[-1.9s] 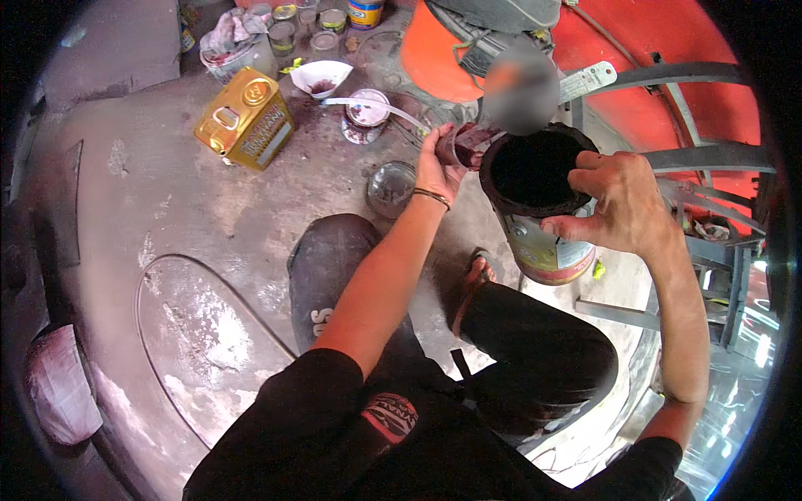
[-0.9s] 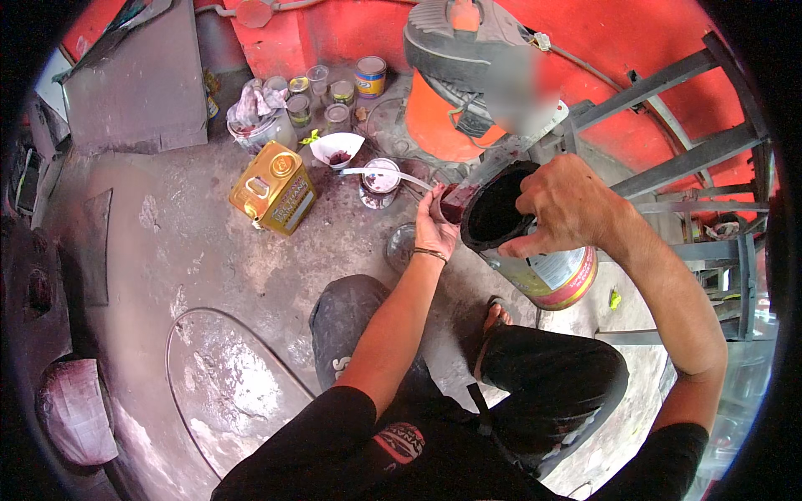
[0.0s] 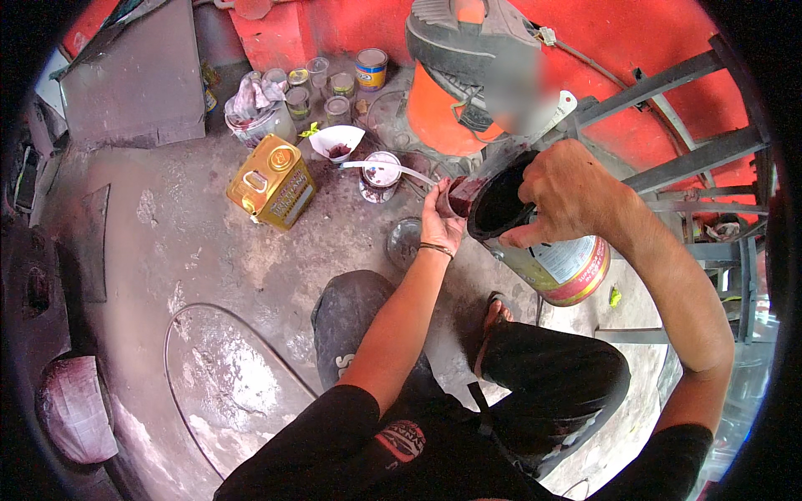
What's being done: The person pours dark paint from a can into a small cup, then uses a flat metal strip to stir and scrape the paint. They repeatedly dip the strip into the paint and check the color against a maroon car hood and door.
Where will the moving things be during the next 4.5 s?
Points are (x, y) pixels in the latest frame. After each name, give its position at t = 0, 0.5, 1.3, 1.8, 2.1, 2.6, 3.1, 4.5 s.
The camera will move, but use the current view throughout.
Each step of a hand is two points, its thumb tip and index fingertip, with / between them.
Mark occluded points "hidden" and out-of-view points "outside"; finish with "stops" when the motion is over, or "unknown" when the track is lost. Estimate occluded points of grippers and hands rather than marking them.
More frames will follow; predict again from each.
open can of dark paint: (540, 233) (541, 233) (542, 232) (541, 233) (540, 232) (537, 229) (544, 231) (507, 231)
small paint mixing cup: (456, 198) (459, 196) (459, 197) (457, 196) (457, 196) (458, 195) (470, 195) (421, 205)
flat metal stirring strip: (519, 140) (521, 135) (520, 135) (523, 137) (523, 136) (523, 134) (534, 140) (466, 95)
left hand: (436, 185)/(449, 178) (439, 186)/(451, 176) (440, 185)/(451, 177) (437, 184)/(450, 176) (437, 183)/(449, 175) (436, 183)/(446, 176) (448, 185)/(461, 175) (395, 179)/(403, 162)
right hand: (516, 241)/(553, 205) (515, 242)/(555, 204) (511, 239)/(551, 203) (512, 238)/(550, 201) (510, 237)/(548, 200) (517, 236)/(553, 202) (538, 241)/(568, 207) (517, 264)/(519, 249)

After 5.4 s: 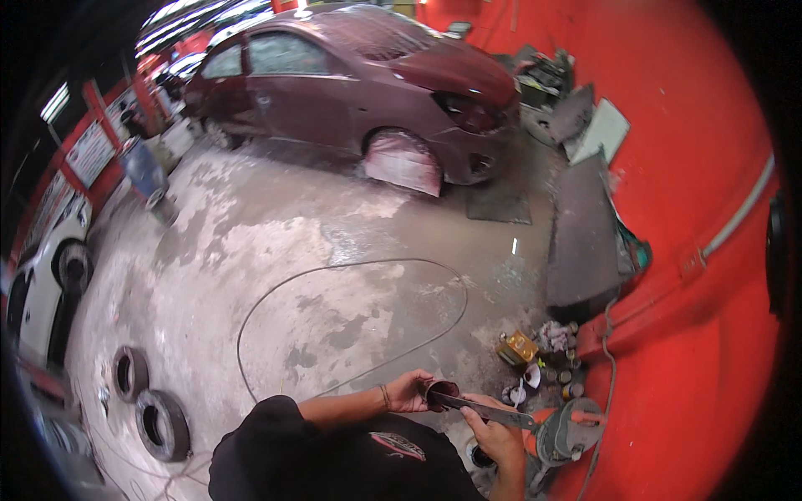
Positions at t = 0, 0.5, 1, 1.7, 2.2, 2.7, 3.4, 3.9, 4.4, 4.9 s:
small paint mixing cup: (441, 396) (396, 343) (396, 330) (434, 274) (412, 229) (392, 216) (396, 218) (395, 211) (408, 216) (408, 218)
flat metal stirring strip: (486, 411) (407, 347) (396, 304) (474, 231) (436, 179) (398, 166) (405, 165) (417, 167) (420, 177) (415, 183)
left hand: (434, 373)/(451, 388) (375, 327)/(402, 336) (374, 320)/(394, 329) (417, 264)/(438, 267) (400, 219)/(416, 218) (378, 205)/(396, 206) (378, 207)/(393, 209) (375, 201)/(388, 203) (390, 207)/(401, 207) (391, 205)/(406, 211)
right hand: (467, 411)/(469, 398) (389, 350)/(393, 339) (383, 314)/(381, 303) (455, 238)/(451, 230) (421, 189)/(416, 180) (388, 174)/(383, 164) (396, 170)/(391, 164) (414, 170)/(411, 165) (414, 179)/(413, 174) (408, 186)/(407, 180)

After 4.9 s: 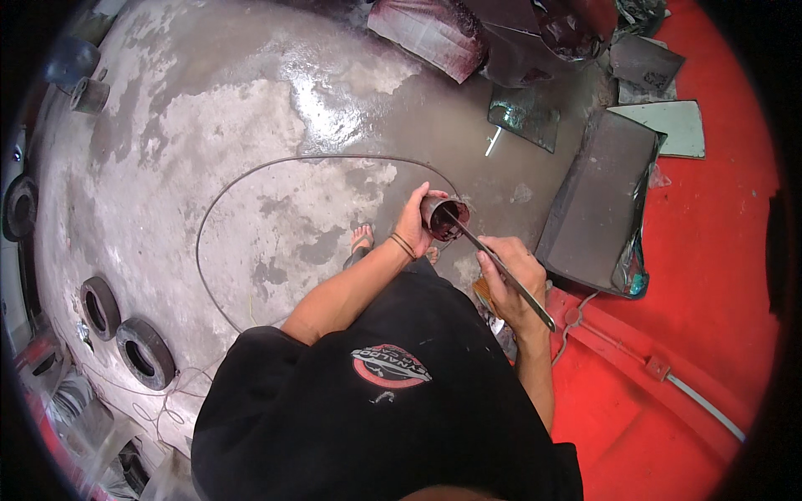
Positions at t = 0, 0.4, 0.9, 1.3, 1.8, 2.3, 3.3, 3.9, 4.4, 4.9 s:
small paint mixing cup: (445, 217) (452, 220) (461, 209) (466, 212) (454, 211) (421, 225) (476, 194) (527, 226) (538, 221) (603, 200)
flat metal stirring strip: (500, 267) (513, 270) (526, 269) (531, 269) (526, 266) (477, 259) (534, 256) (586, 283) (602, 267) (652, 234)
left hand: (423, 183)/(443, 196) (427, 189)/(444, 200) (439, 180)/(458, 190) (444, 180)/(463, 192) (433, 182)/(450, 192) (404, 196)/(421, 206) (465, 162)/(483, 175) (526, 196)/(536, 212) (540, 193)/(547, 209) (604, 172)/(606, 188)
right hand: (485, 258)/(486, 242) (499, 261)/(499, 251) (548, 287)/(541, 285) (552, 290)/(545, 287) (538, 282)/(533, 279) (458, 256)/(458, 244) (523, 244)/(526, 229) (581, 273)/(585, 262) (598, 259)/(601, 249) (646, 220)/(647, 218)

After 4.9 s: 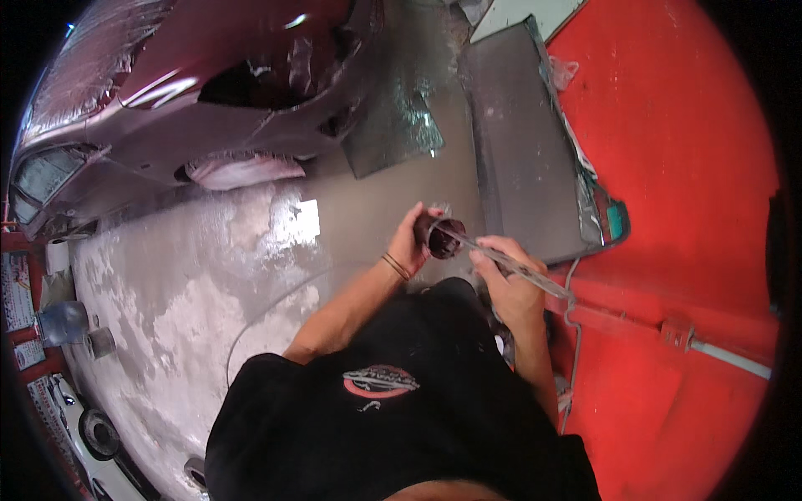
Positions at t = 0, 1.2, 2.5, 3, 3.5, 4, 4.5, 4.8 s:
small paint mixing cup: (442, 235) (440, 45) outside outside outside outside outside outside
flat metal stirring strip: (508, 264) (482, 9) outside outside outside outside stops
left hand: (418, 203)/(440, 213) (422, 33)/(439, 37) outside outside outside outside outside outside
right hand: (480, 255)/(486, 244) (462, 9)/(458, 6) outside outside outside stops

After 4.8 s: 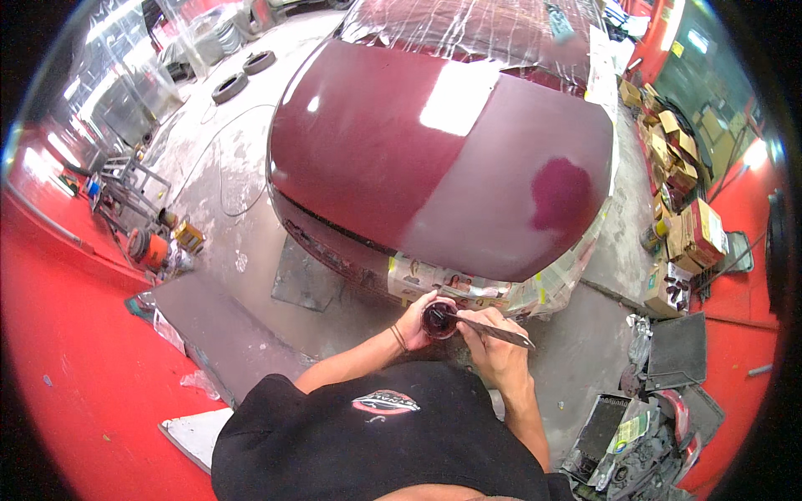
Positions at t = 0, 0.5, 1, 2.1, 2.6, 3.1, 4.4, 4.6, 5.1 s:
flat metal stirring strip: (491, 331) (465, 335) (480, 342) (486, 331) (502, 327) (505, 326) (499, 334) (508, 338) (475, 339)
left hand: (436, 292)/(454, 304) (416, 291)/(434, 302) (422, 296)/(441, 305) (414, 295)/(437, 299) (410, 293)/(430, 296) (411, 293)/(432, 295) (417, 298)/(439, 302) (420, 298)/(439, 305) (428, 303)/(450, 313)
right hand: (465, 327)/(468, 316) (440, 329)/(440, 317) (452, 338)/(453, 326) (452, 326)/(451, 314) (493, 324)/(490, 332) (512, 327)/(507, 328) (510, 335)/(502, 337) (495, 338)/(493, 338) (454, 338)/(450, 325)

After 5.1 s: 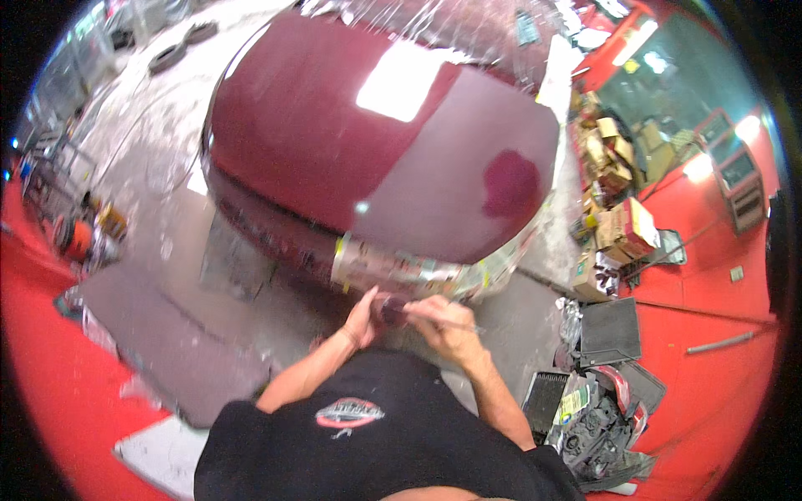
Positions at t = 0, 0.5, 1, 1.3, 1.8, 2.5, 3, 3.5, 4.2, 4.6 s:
small paint mixing cup: (390, 309) (385, 308) (386, 302) (386, 303) (395, 310) (454, 341) (523, 346) (573, 316) (577, 243) (592, 238)
flat metal stirring strip: (439, 321) (433, 322) (450, 301) (448, 318) (456, 331) (522, 367) (571, 375) (618, 328) (616, 229) (619, 213)
left hand: (376, 286)/(398, 295) (370, 287)/(389, 294) (366, 281)/(387, 286) (366, 288)/(380, 292) (380, 292)/(393, 298) (458, 319)/(460, 334) (532, 330)/(531, 344) (576, 301)/(578, 315) (576, 231)/(580, 241) (586, 228)/(591, 224)
right hand: (416, 321)/(412, 308) (407, 326)/(405, 315) (421, 305)/(421, 312) (456, 316)/(451, 320) (465, 332)/(460, 335) (505, 354)/(503, 349) (564, 356)/(566, 352) (608, 311)/(607, 309) (612, 233)/(610, 229) (621, 220)/(619, 216)

